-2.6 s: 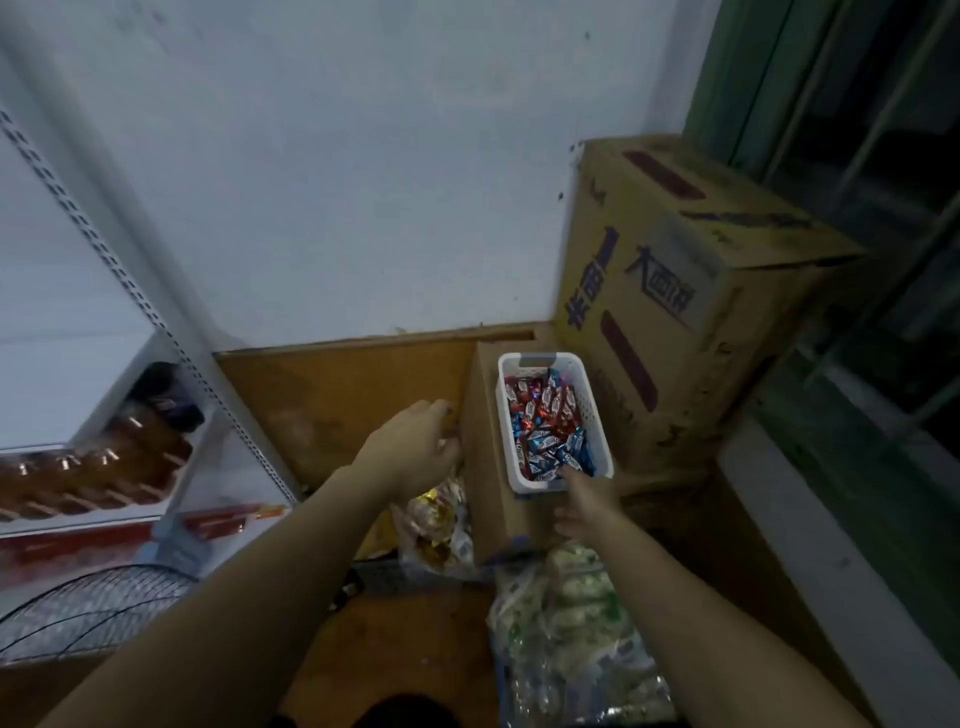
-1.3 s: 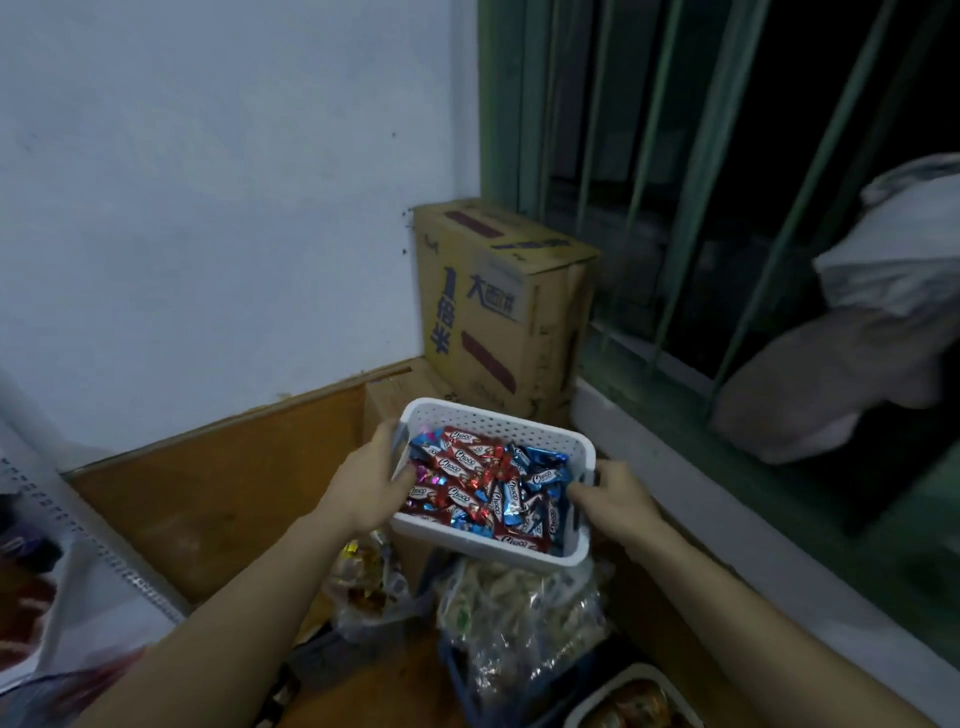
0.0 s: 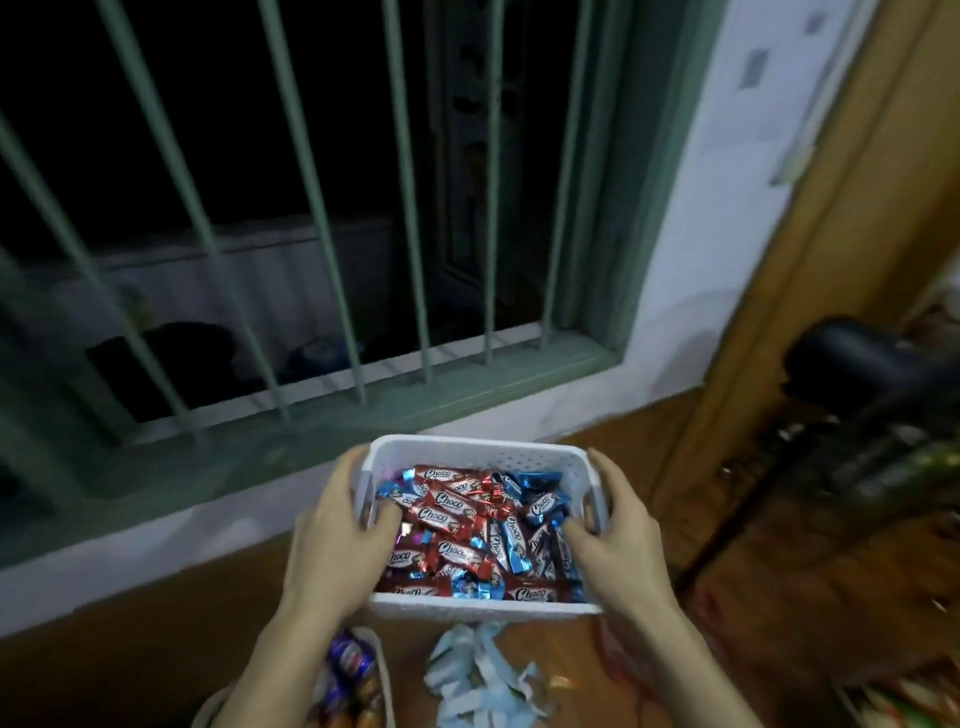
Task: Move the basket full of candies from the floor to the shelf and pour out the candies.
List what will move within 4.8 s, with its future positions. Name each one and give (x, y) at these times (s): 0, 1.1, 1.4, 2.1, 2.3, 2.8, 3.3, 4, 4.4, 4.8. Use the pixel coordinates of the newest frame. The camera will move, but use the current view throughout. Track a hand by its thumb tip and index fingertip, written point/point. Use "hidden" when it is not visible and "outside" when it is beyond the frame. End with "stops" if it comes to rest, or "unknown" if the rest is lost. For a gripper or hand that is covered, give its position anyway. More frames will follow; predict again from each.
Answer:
white perforated plastic basket: (480, 528) outside hidden hidden hidden hidden hidden hidden hidden hidden
heap of assorted wrapped candies: (477, 534) outside hidden hidden hidden hidden hidden hidden hidden hidden
left hand: (394, 499)/(379, 448) outside outside unknown

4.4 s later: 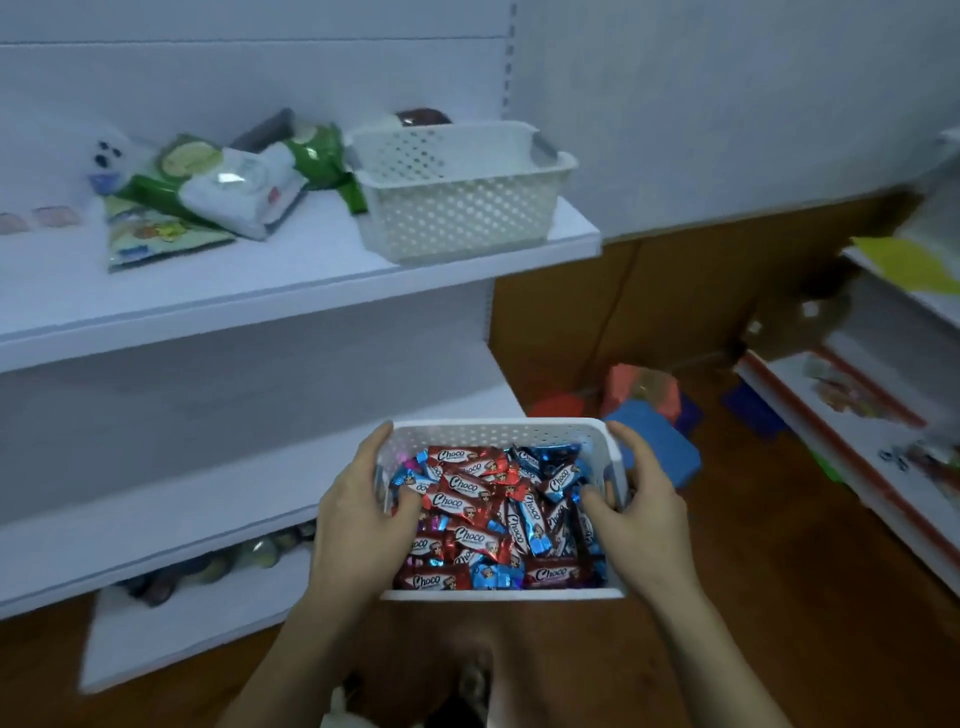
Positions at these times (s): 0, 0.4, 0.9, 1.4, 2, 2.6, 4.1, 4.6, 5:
white perforated plastic basket: (502, 509) (355, 402) (179, 440) (31, 468) (230, 483) (236, 474) (223, 421) stops
heap of assorted wrapped candies: (498, 518) (354, 409) (183, 447) (34, 471) (212, 490) (221, 475) (211, 429) (218, 438) (218, 440)
left hand: (414, 477)/(389, 426) (276, 408)/(241, 373) (73, 490)/outside outside (171, 475)/(143, 453) (176, 466)/(155, 444) (151, 430)/(159, 428) stops
right hand: (587, 489)/(603, 427) (418, 369)/(414, 318) (232, 382)/(251, 370) (116, 424)/(118, 431) (265, 456)/(274, 422) (280, 443)/(288, 422) (280, 395)/(281, 388) (281, 398)/(284, 389) (278, 402)/(278, 389)

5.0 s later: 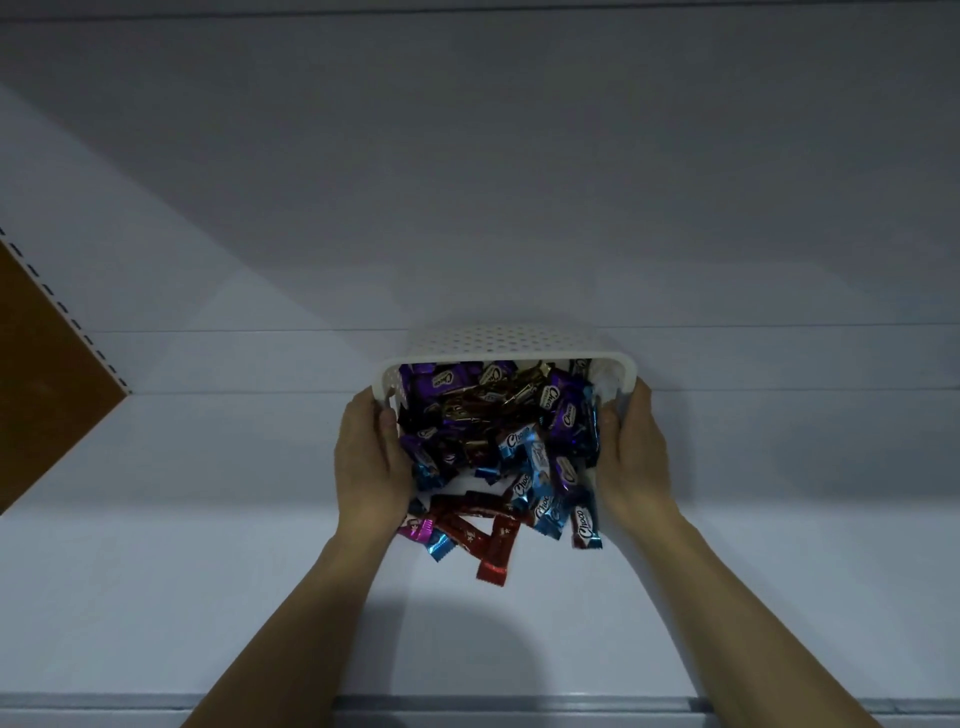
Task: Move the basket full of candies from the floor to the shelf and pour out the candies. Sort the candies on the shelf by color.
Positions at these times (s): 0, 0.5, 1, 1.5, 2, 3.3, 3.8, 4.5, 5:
white perforated plastic basket: (504, 402) (497, 371) (488, 360) (488, 348) (489, 333) (143, 487) (107, 477) (80, 447) (80, 447)
heap of assorted wrapped candies: (497, 450) (497, 458) (497, 450) (497, 452) (492, 467) (470, 488) stops
left hand: (380, 412)/(397, 403) (385, 394)/(378, 398) (380, 398)/(365, 400) (375, 393)/(361, 399) (369, 375)/(361, 380) outside (32, 546)/outside (102, 461)/(79, 431) (376, 499)/(378, 462)
right hand: (608, 404)/(607, 378) (600, 400)/(603, 393) (598, 370)/(598, 392) (604, 370)/(602, 391) (618, 345)/(607, 364) (211, 381)/(227, 361) (177, 420)/(201, 387) (265, 414)/(259, 360) (536, 464)/(524, 443)

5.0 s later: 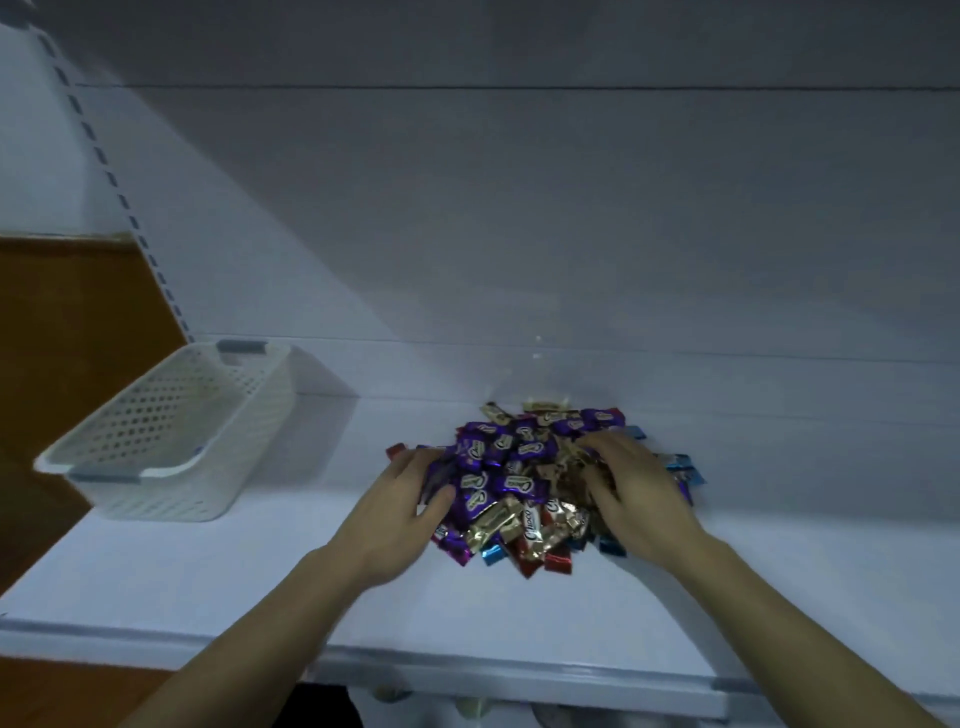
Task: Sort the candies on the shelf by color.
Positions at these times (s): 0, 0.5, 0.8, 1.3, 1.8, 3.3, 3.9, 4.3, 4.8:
purple Choco candy: hidden hidden hidden hidden (463, 448) (408, 409) stops
purple Choco candy: hidden hidden hidden hidden (532, 451) (491, 406) (434, 415) stops
purple Choco candy: hidden hidden hidden hidden hidden (490, 449) (490, 449) (486, 451) (485, 421)
left hand: (452, 486)/(450, 457) (467, 487)/(459, 448) (465, 485)/(461, 452) (459, 473)/(458, 457) (487, 441)/(476, 435) (394, 424)/(396, 410) (393, 430)/(403, 420) (419, 447)/(427, 428) (420, 458)/(414, 451)
right hand: (592, 467)/(579, 448) (594, 473)/(582, 451) (595, 473)/(586, 451) (570, 483)/(582, 463) (530, 438)/(526, 431) (509, 405)/(501, 404) (465, 400)/(455, 399) (483, 445)/(477, 438) (493, 426)/(495, 420)

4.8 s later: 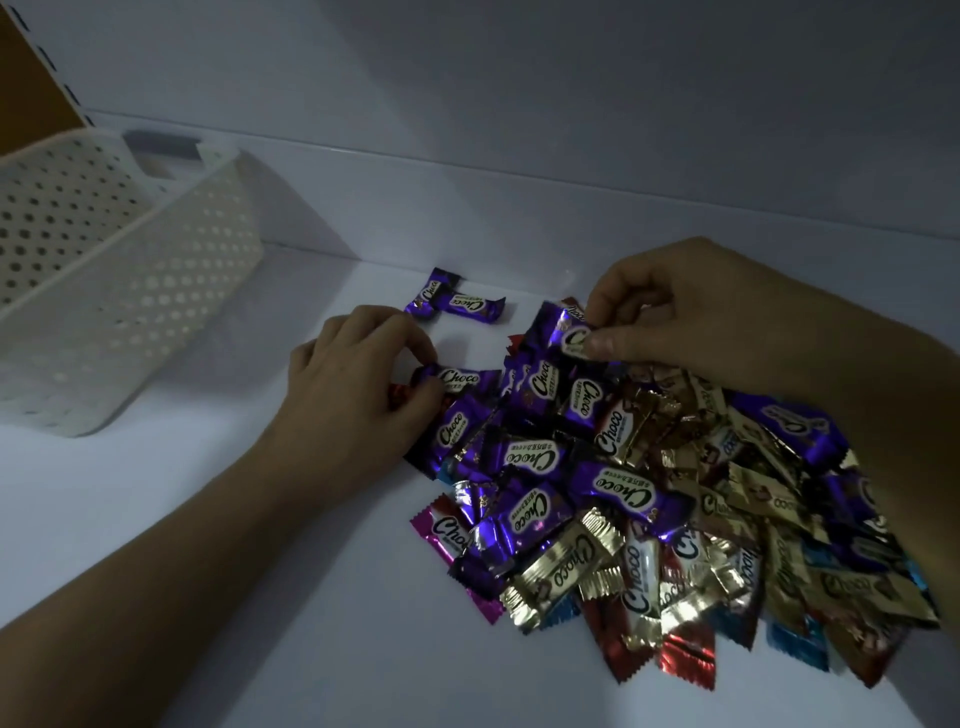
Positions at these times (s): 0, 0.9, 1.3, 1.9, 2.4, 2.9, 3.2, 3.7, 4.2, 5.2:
purple Choco candy: (567, 335) (496, 291) (496, 291) (496, 291) (496, 291) (496, 291) (496, 291) (496, 291) hidden hidden
purple Choco candy: (458, 380) (449, 354) (452, 350) (460, 319) (441, 322) stops
purple Choco candy: hidden (560, 346) (560, 346) (556, 344) (564, 323) (469, 297) (469, 297) (469, 297) hidden hidden
purple Choco candy: (453, 432) (453, 432) (453, 432) (453, 432) (453, 432) (453, 432) (424, 451) (433, 296) (417, 293) (420, 292)
purple Choco candy: (540, 381) (540, 381) (540, 381) (540, 381) (540, 381) (540, 381) (540, 381) (552, 370) (473, 289) (486, 296)
left hand: (437, 383)/(429, 366) (414, 354)/(414, 370) (409, 354)/(414, 368) (423, 313)/(425, 323) (421, 287)/(395, 291) (463, 392)/(460, 379) (468, 439)/(466, 408) (410, 278)/(399, 288) (396, 297)/(387, 316) (408, 295)/(408, 295)
right hand: (583, 348)/(589, 336) (578, 259)/(556, 251) (577, 307)/(564, 298) (572, 340)/(564, 329) (581, 320)/(579, 313) (513, 251)/(510, 241) (543, 334)/(516, 324) (570, 333)/(562, 334) (511, 278)/(502, 281) (601, 366)/(580, 365)

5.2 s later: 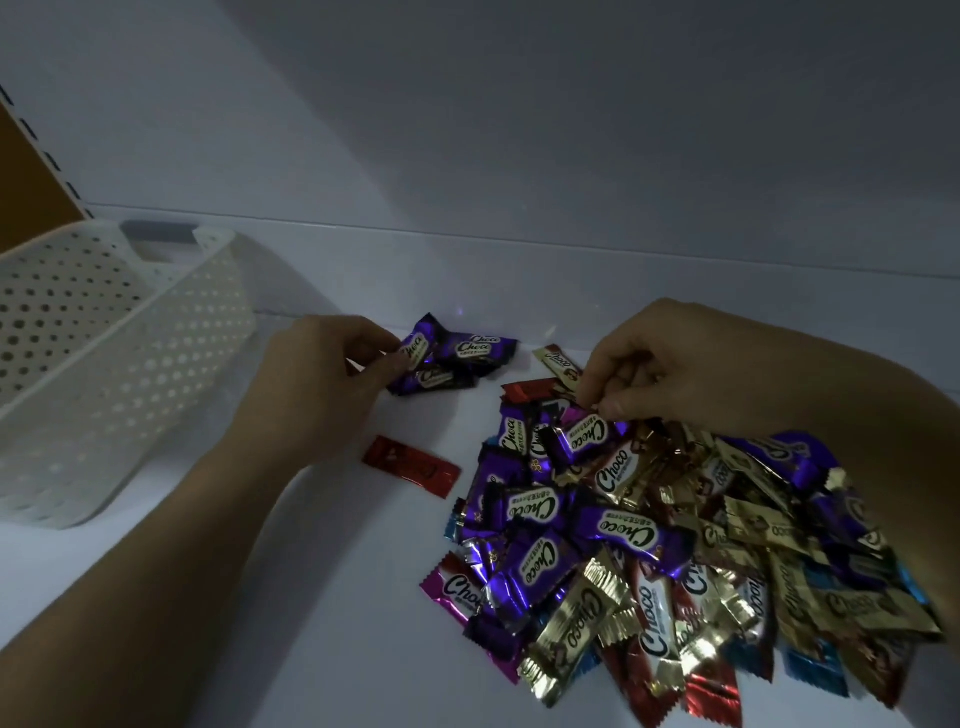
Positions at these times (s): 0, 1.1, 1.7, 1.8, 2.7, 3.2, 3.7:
purple Choco candy: (415, 350) (377, 346) stops
purple Choco candy: (582, 435) (478, 347) stops
purple Choco candy: (513, 435) (513, 435) (479, 409) (445, 385) hidden hidden hidden
purple Choco candy: (540, 443) (540, 443) (536, 445) (534, 442) (442, 326) (430, 338) (430, 338)
purple Choco candy: (489, 480) (489, 480) (489, 480) (489, 480) (489, 480) (475, 496) (395, 390)
purple Choco candy: (530, 506) (530, 506) (530, 506) (530, 506) (530, 506) (525, 502) (525, 475)
red wrapped candy: (411, 465) (404, 493) (397, 480) stops
left hand: (404, 353)/(403, 353) (481, 406)/(456, 430) (475, 405)/(463, 404) (439, 375)/(436, 382) (460, 448)/(449, 452) (470, 460)/(463, 467) (399, 350)/(398, 370)
right hand: (592, 407)/(573, 407) (516, 302)/(499, 299) (534, 407)/(529, 409) (534, 400)/(531, 404) (474, 323)/(461, 316) (528, 467)/(519, 461) (537, 467)/(530, 460)

